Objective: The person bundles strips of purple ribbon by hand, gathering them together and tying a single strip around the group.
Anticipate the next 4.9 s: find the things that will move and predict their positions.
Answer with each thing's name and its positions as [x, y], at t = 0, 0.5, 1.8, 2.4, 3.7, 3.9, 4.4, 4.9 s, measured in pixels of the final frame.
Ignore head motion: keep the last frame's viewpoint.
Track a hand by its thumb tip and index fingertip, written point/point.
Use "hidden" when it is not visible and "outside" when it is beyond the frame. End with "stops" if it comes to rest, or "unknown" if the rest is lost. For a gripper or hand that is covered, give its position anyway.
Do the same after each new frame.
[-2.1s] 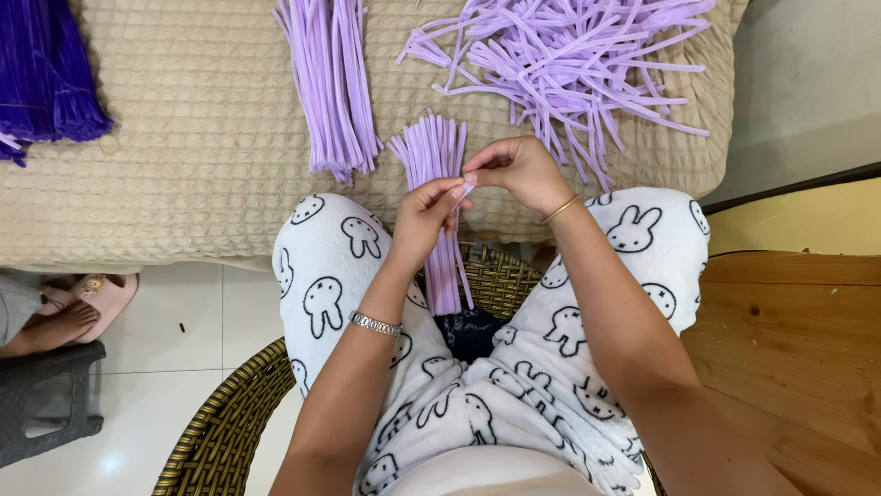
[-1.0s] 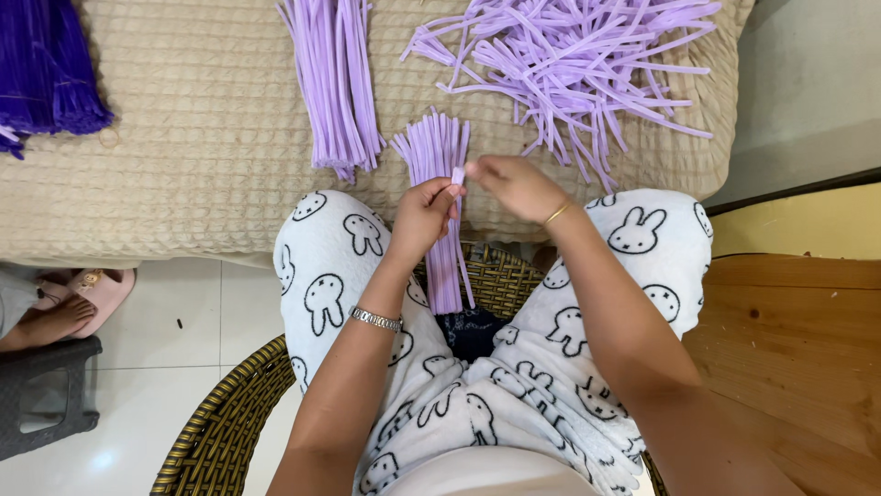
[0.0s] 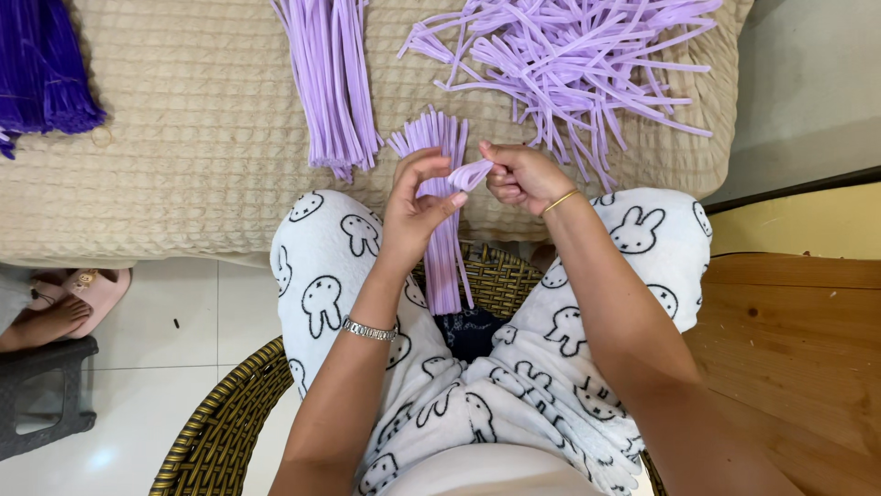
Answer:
folded bunch of lilac strips: [471, 175] [503, 201] [444, 167] [441, 157] [423, 154] [419, 156] [435, 168] [385, 152]
left hand: [463, 197]/[447, 162] [502, 223]/[510, 213] [438, 158]/[448, 145] [447, 157]/[452, 134] [425, 153]/[438, 146] [419, 154]/[434, 149] [459, 166]/[453, 167] [365, 132]/[394, 160]
right hand: [480, 144]/[503, 169] [477, 173]/[486, 190] [449, 182]/[453, 201] [443, 179]/[451, 200] [447, 201]/[450, 195] [447, 200]/[451, 193] [436, 196]/[435, 202] [449, 171]/[440, 203]

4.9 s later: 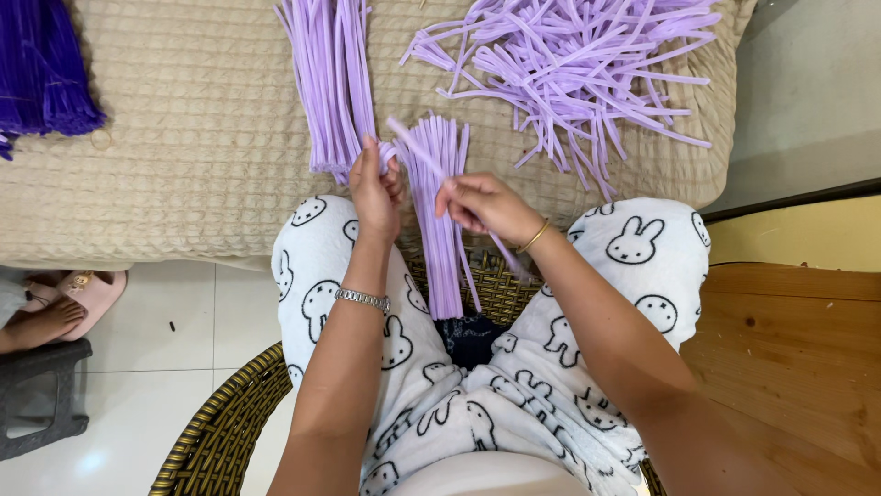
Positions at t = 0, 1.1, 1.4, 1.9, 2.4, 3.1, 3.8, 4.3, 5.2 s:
folded bunch of lilac strips: [384, 157] [370, 157] [404, 165] [387, 164] [440, 202] [448, 213] [446, 192] [447, 193] [450, 220]
single lilac strip: [458, 197] [442, 196] [448, 196] [440, 171] [485, 243] [480, 257] [494, 160] [515, 147] [468, 220]
left hand: [364, 137]/[393, 165] [343, 138]/[378, 167] [383, 143]/[409, 177] [402, 160]/[397, 173] [460, 213]/[449, 215] [462, 224]/[448, 227] [458, 186]/[463, 203] [458, 187]/[458, 211] [460, 213]/[463, 225]
right hand: [448, 177]/[438, 209] [442, 199]/[444, 224] [442, 194]/[442, 218] [508, 150]/[474, 153] [492, 152]/[486, 134] [467, 170]/[462, 159] [538, 110]/[532, 115] [584, 96]/[579, 98] [449, 200]/[463, 237]

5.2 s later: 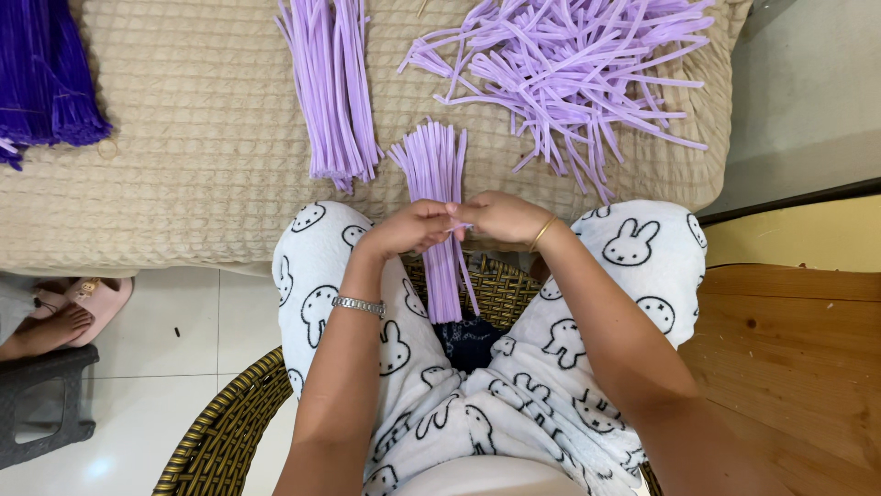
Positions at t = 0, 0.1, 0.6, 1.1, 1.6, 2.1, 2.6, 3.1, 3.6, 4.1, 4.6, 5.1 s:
folded bunch of lilac strips: [447, 225] [443, 225] [424, 187] [418, 193] [407, 191] [410, 192] [429, 168] [437, 188] [445, 189] [445, 178] [443, 183] [437, 218]
single lilac strip: [465, 225] [465, 224] [502, 228] [497, 234] [489, 233] [498, 231] [503, 205] [489, 200] [494, 185] [497, 171] [484, 179] [504, 156]
left hand: [457, 218]/[460, 229] [451, 225]/[458, 229] [453, 191]/[446, 191] [444, 176]/[451, 189] [427, 175]/[434, 191] [423, 175]/[428, 191] [471, 221]/[471, 213] [455, 196]/[457, 186] [459, 189]/[454, 206] [454, 192]/[435, 158] [454, 177]/[454, 171] [448, 192]/[459, 200]
right hand: [446, 205]/[460, 241] [447, 213]/[464, 240] [454, 189]/[452, 199] [446, 193]/[441, 203] [436, 195]/[442, 214] [450, 204]/[444, 222] [471, 180]/[458, 183] [469, 198]/[451, 199] [468, 181]/[461, 183] [479, 157]/[474, 156] [464, 177]/[460, 176] [462, 174]/[453, 179]

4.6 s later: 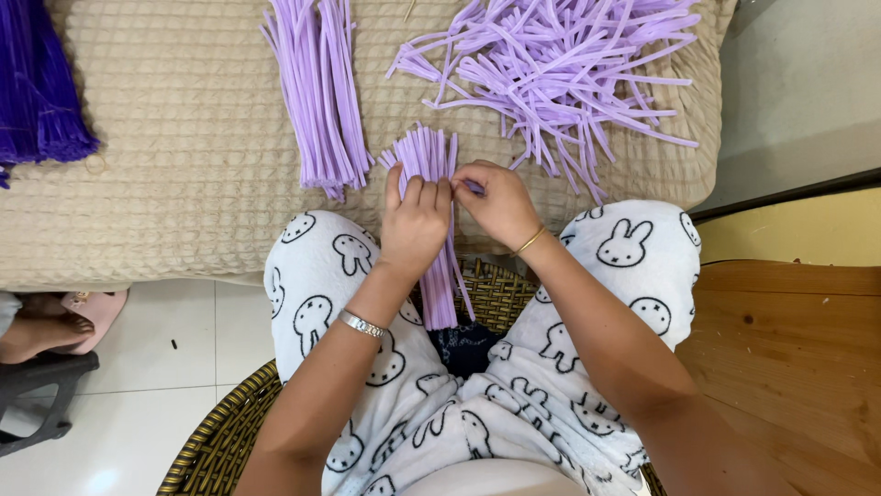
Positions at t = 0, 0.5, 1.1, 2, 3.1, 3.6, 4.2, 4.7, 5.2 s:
folded bunch of lilac strips: [434, 193] [428, 229] [432, 204] [426, 195] [424, 193] [441, 199] [448, 190] hidden hidden
single lilac strip: [475, 187] [493, 165] [458, 194] [449, 167] [469, 148] [456, 171] [463, 158] hidden hidden
left hand: [444, 187]/[444, 181] [438, 203]/[450, 210] [447, 202]/[443, 192] [438, 189]/[437, 178] [437, 188]/[444, 183] [447, 199]/[442, 190] [440, 187]/[441, 185] [430, 186]/[435, 191] [435, 196]/[440, 197]
right hand: [455, 186]/[450, 185] [451, 185]/[443, 190] [452, 194]/[462, 193] [440, 178]/[441, 163] [443, 182]/[452, 166] [449, 182]/[454, 175] [462, 162]/[462, 157] [456, 177]/[452, 157] [447, 211]/[455, 205]

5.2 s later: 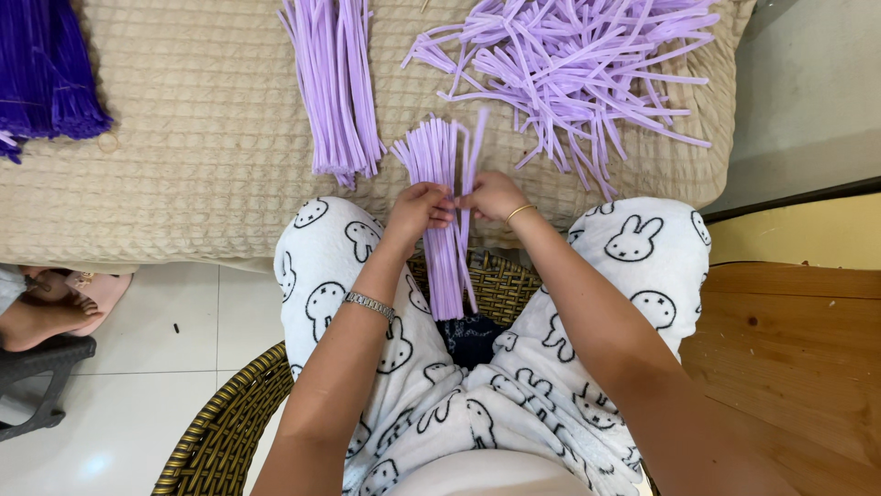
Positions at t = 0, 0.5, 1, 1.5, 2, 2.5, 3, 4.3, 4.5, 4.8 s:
small bunch of lilac strips: [468, 190] [457, 188] [497, 180] [452, 206] [436, 225] [439, 250] [439, 261] [444, 222] [458, 185] [473, 169]
left hand: [444, 189]/[449, 190] [458, 202]/[455, 195] [445, 211]/[438, 205] [391, 159]/[406, 147] [417, 164]/[421, 171] [462, 197]/[459, 195] [469, 215]/[466, 211] [476, 234]/[467, 215] [463, 196]/[456, 183] [466, 203]/[468, 202]
right hand: [456, 204]/[463, 199] [457, 186]/[460, 177] [484, 150]/[483, 141] [444, 208]/[441, 201] [495, 147]/[479, 149] [469, 162]/[461, 148] [458, 181]/[455, 167] [463, 174]/[459, 160] [493, 145]/[494, 130] [523, 125]/[524, 111]

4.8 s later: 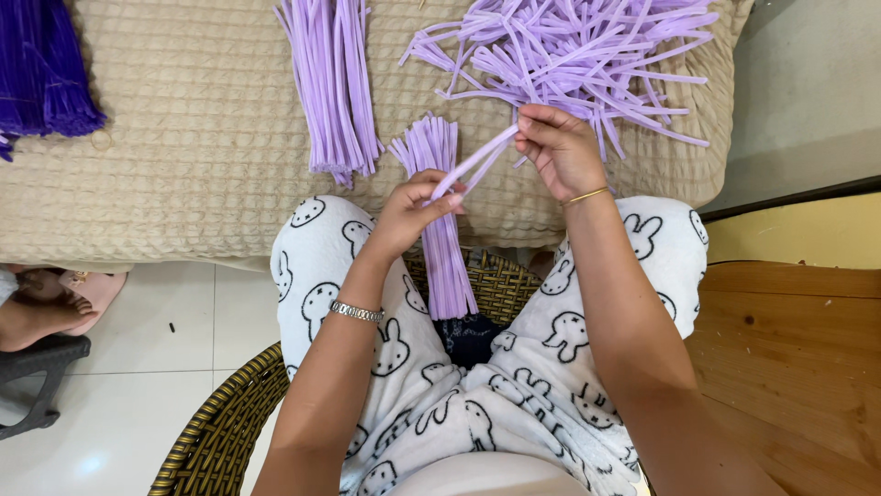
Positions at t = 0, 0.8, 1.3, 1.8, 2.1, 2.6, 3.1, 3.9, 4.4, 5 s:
small bunch of lilac strips: [471, 168] [460, 191] [462, 196] [475, 172] [499, 158] [527, 194] [515, 234] [491, 210] [485, 204] [477, 197]
left hand: [464, 202]/[466, 202] [470, 194]/[471, 199] [469, 201]/[470, 211] [478, 213]/[469, 211] [444, 209]/[473, 197] [489, 252]/[518, 257] [517, 296]/[519, 297] [509, 265]/[514, 227] [486, 219]/[496, 198] [479, 211]/[488, 189]
right hand: [521, 125]/[522, 111] [464, 175]/[462, 153] [461, 179]/[460, 165] [513, 127]/[512, 115] [550, 112]/[553, 94] [541, 131]/[539, 107] [505, 182]/[496, 155] [493, 172]/[494, 145] [483, 190]/[481, 169] [473, 198]/[470, 164]

